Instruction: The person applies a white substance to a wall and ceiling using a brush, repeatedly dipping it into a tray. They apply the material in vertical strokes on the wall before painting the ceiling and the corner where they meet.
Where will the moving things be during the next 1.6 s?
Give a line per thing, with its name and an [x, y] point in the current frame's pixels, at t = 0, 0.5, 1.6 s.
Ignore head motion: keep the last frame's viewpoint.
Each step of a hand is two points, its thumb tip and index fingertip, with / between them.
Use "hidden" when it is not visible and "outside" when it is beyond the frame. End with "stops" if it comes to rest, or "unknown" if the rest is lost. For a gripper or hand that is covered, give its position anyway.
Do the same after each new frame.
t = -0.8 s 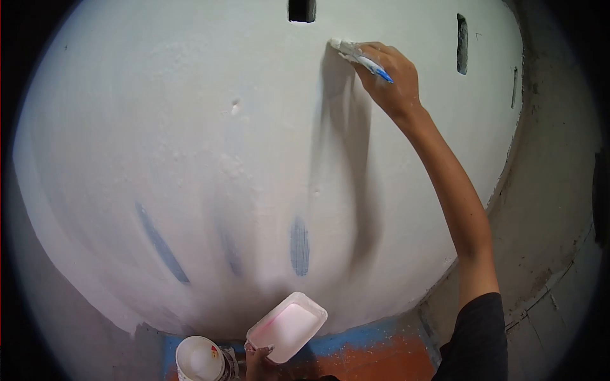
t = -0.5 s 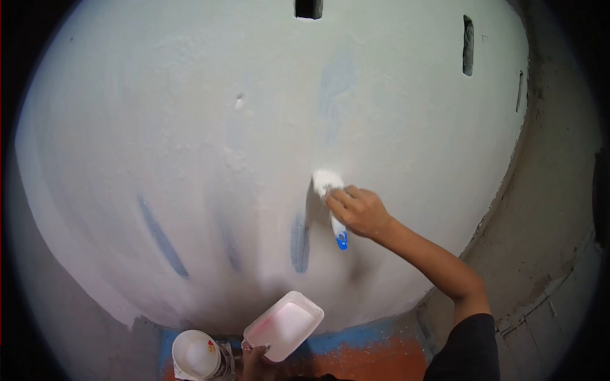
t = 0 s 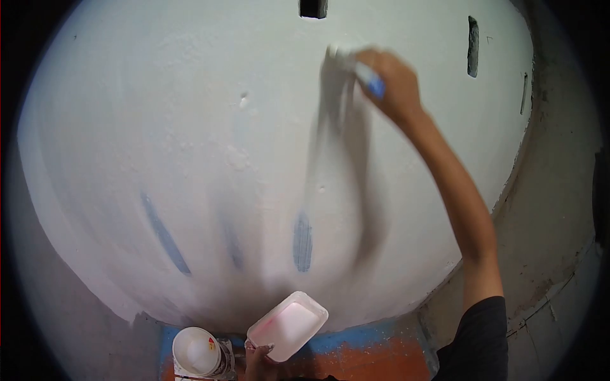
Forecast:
white paintbrush with blue-tipped handle: [357, 69] [388, 46] [337, 237]
right hand: [359, 71]/[353, 60] [383, 50]/[380, 41] [340, 235]/[335, 230]

